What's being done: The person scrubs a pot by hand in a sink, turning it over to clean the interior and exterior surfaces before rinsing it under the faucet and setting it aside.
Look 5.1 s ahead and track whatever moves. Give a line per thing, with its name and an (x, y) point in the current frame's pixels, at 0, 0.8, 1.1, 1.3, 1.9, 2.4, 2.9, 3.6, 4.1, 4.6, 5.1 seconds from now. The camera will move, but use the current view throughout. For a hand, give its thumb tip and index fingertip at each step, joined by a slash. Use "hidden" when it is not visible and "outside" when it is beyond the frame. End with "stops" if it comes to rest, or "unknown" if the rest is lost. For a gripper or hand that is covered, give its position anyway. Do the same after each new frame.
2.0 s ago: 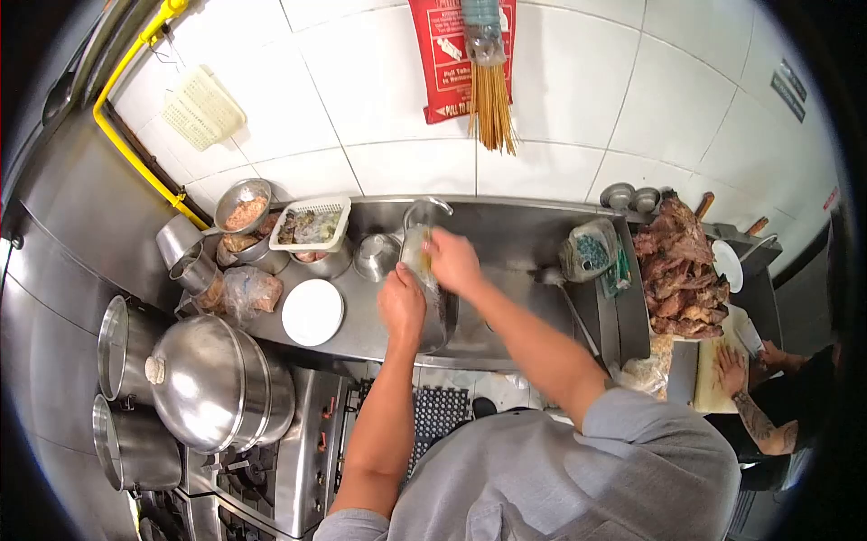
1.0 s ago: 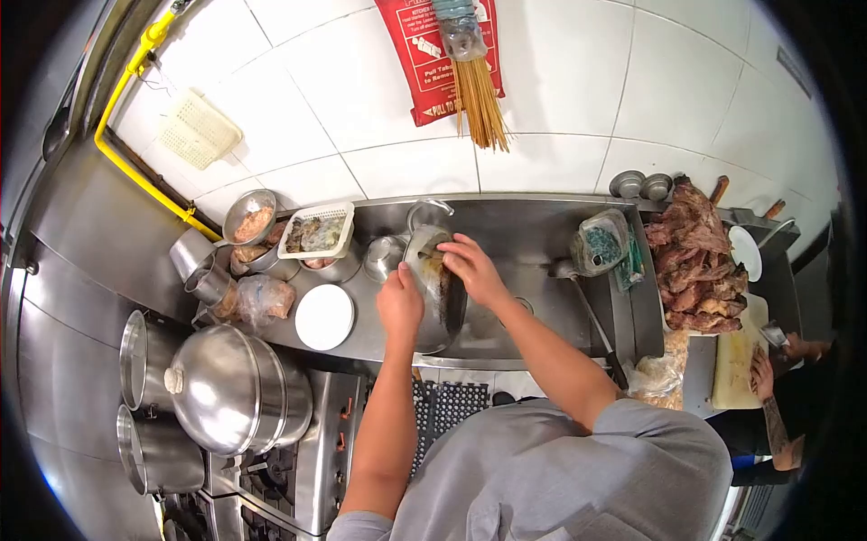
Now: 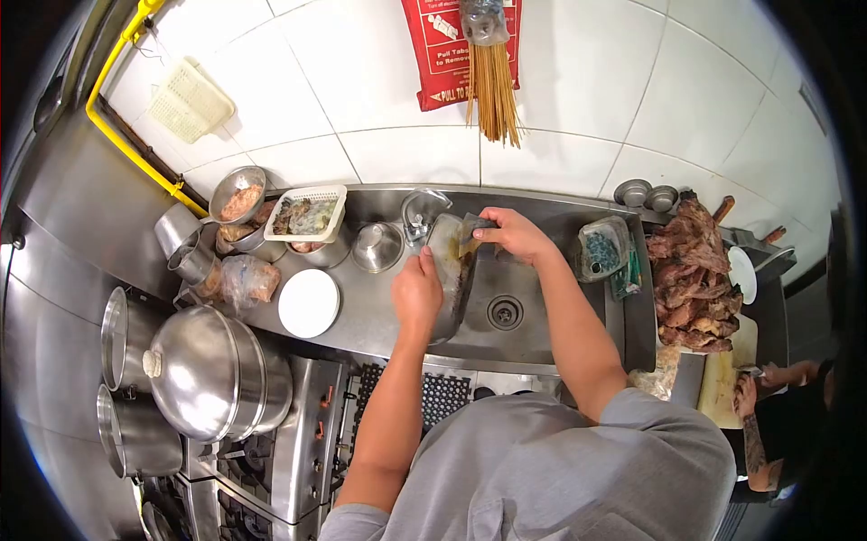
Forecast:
metal pot with scorched bottom: (448, 276) (448, 276) (448, 275) (442, 257) (446, 262) (449, 299) (448, 304) (457, 296) (457, 296) (452, 291) (451, 292)
dark scouring pad: (475, 229) (449, 217) (452, 215) (451, 222) (454, 241) (456, 257) (462, 246) (469, 232) (462, 240) (471, 241) (458, 253)
left hand: (426, 250)/(425, 270) (425, 248)/(425, 270) (427, 248)/(428, 268) (425, 255)/(426, 260) (430, 252)/(435, 269) (430, 263)/(431, 279) (431, 259)/(428, 279) (438, 264)/(436, 286) (436, 266)/(434, 288) (428, 238)/(418, 255) (432, 230)/(422, 247)
right hand: (472, 234)/(476, 234) (445, 220)/(452, 216) (444, 212)/(454, 214) (443, 226)/(445, 216) (457, 239)/(456, 225) (454, 254)/(454, 244) (452, 261)/(450, 247) (466, 240)/(467, 232) (462, 244)/(461, 234) (469, 237)/(470, 234) (462, 254)/(464, 238)

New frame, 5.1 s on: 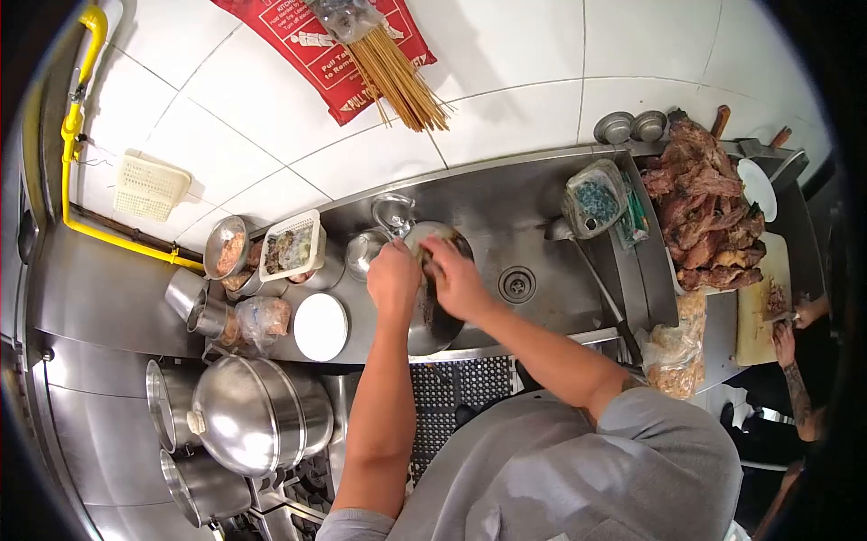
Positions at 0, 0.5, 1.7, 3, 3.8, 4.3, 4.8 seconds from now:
dark scouring pad: (425, 257) (423, 259) (428, 242) (468, 238) (461, 239) (463, 233) (574, 199)
left hand: (396, 238)/(395, 255) (398, 234)/(397, 252) (399, 235)/(396, 251) (404, 263)/(401, 281) (400, 265)/(399, 284) (403, 269)/(401, 287) (406, 269)/(403, 289)
right hand: (429, 256)/(427, 239) (429, 266)/(426, 247) (435, 254)/(434, 233) (461, 239)/(467, 240) (456, 241)/(461, 241) (455, 230)/(456, 224) (567, 199)/(576, 201)

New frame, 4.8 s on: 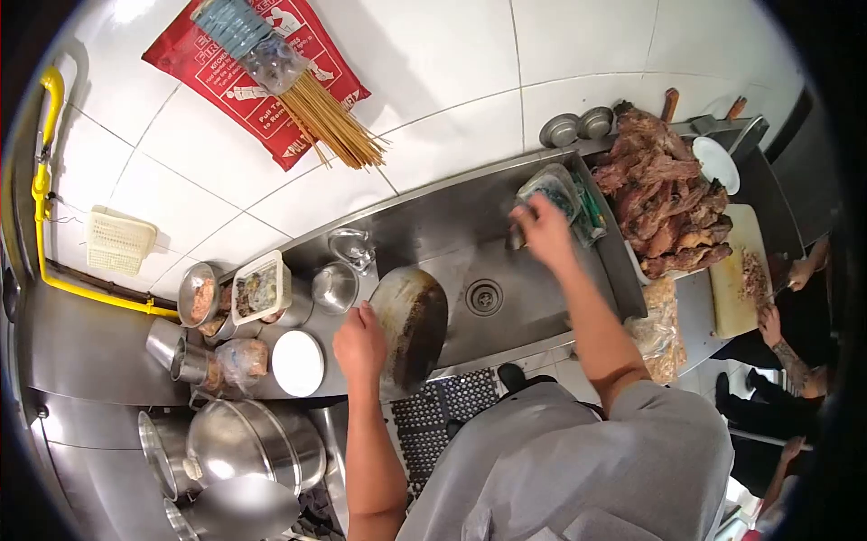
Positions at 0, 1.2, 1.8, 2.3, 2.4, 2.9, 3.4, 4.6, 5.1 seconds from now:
dark scouring pad: (523, 210) (399, 250) (404, 248) (390, 289) (407, 256) hidden hidden (394, 280) (397, 253)
left hand: (365, 302)/(365, 320) (370, 285)/(373, 295) (382, 293)/(384, 306) (374, 294)/(377, 307) (378, 297)/(381, 309) (366, 309)/(369, 320) (366, 299)/(369, 311) (373, 282)/(376, 296) (355, 285)/(371, 297)
right hand: (516, 211)/(525, 211) (394, 251)/(391, 239) (399, 254)/(394, 243) (397, 289)/(391, 273) (403, 260)/(398, 246) (507, 201)/(517, 200) (543, 196)/(546, 192) (403, 279)/(403, 271) (402, 258)/(397, 252)

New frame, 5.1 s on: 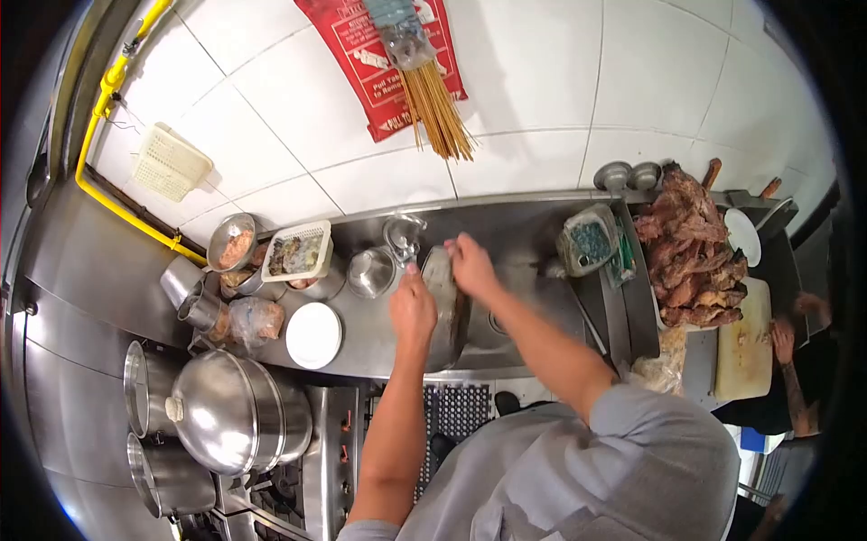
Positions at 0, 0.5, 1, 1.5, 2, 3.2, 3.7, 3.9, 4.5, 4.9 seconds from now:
metal pot with scorched bottom: (444, 306) (441, 310) (441, 319) (444, 317) (442, 328) (432, 305) (433, 303) (437, 297) (436, 302) (435, 304)
dark scouring pad: (451, 248) (435, 263) (417, 279) (421, 288) (425, 297) hidden hidden hidden hidden (441, 279)
left hand: (413, 263)/(419, 281) (402, 266)/(414, 283) (394, 267)/(410, 283) (398, 277)/(409, 295) (406, 286)/(406, 304) (404, 265)/(401, 278) stops
right hand: (454, 253)/(451, 247) (437, 252)/(435, 246) (424, 265)/(419, 260) (428, 246)/(436, 249) (433, 291)/(433, 284) (440, 280)/(439, 263) (432, 284)/(433, 267) (432, 306)/(429, 288) (435, 287)/(436, 266) (441, 275)/(442, 260)

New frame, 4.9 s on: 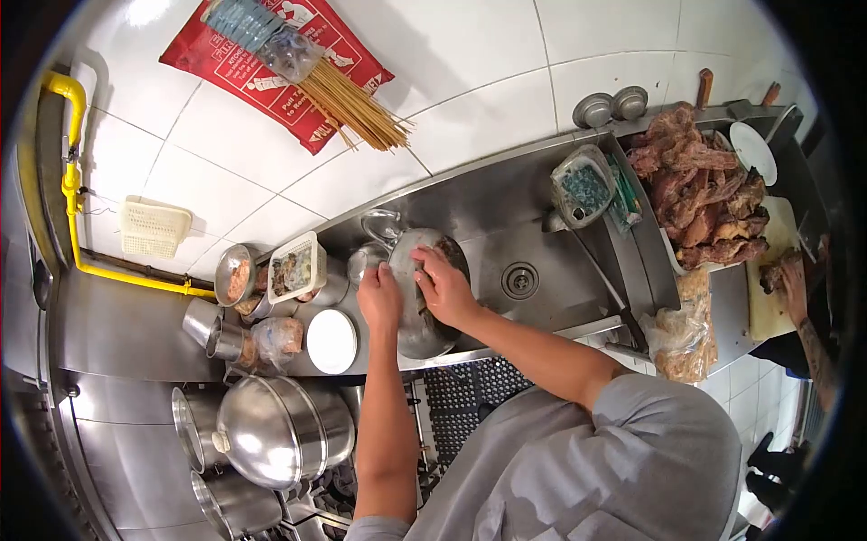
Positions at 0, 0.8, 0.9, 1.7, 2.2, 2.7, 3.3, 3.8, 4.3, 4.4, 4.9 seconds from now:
metal pot with scorched bottom: (425, 295) (428, 317) (433, 325) (435, 320) (437, 322) (429, 324) (420, 317) stops
dark scouring pad: (420, 272) (442, 254) (437, 258) (395, 292) (424, 264) (391, 282) (478, 264) (438, 256) (436, 260) stops
left hand: (381, 264)/(384, 279) (377, 285)/(378, 299) (379, 285)/(381, 300) (371, 283)/(374, 287) (371, 289)/(374, 289) (361, 288)/(366, 294) (384, 266)/(377, 284) (391, 260)/(382, 279) (386, 260)/(382, 280) (384, 261)/(380, 281) (380, 266)/(377, 285)
right hand: (419, 268)/(417, 253) (441, 257)/(443, 257) (408, 286)/(398, 271) (398, 290)/(396, 283) (422, 277)/(424, 271) (394, 293)/(399, 283) (475, 247)/(470, 255) (435, 239)/(429, 257) (399, 263)/(398, 259) (415, 257)/(409, 257) (433, 253)/(428, 260)

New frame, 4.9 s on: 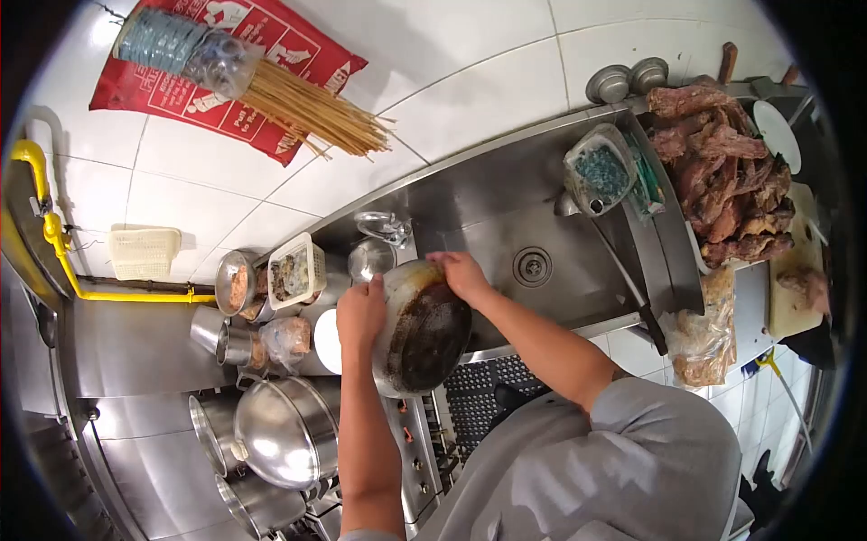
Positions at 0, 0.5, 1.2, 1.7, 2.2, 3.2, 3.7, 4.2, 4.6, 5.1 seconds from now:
metal pot with scorched bottom: (420, 327) (425, 328) (422, 329) (421, 332) (416, 336) (418, 327) (422, 320) (419, 314) (421, 299) (415, 303)
dark scouring pad: (436, 264) (473, 285) (476, 295) (431, 269) (410, 276) (424, 256) (424, 246) (422, 250) (425, 242) (420, 249)
left hand: (377, 276)/(376, 294) (384, 274)/(379, 293) (379, 272)/(375, 291) (375, 275)/(371, 291) (373, 279)/(371, 296) (364, 301)/(373, 319) (381, 305)/(389, 325) (377, 302)/(387, 321) (395, 308)/(406, 323) (390, 310)/(402, 322)
right hand: (435, 253)/(431, 258) (476, 266)/(470, 286) (470, 282)/(465, 287) (432, 277)/(428, 265) (411, 278)/(417, 273) (421, 262)/(423, 254) (425, 265)/(420, 259) (422, 255)/(421, 250) stops

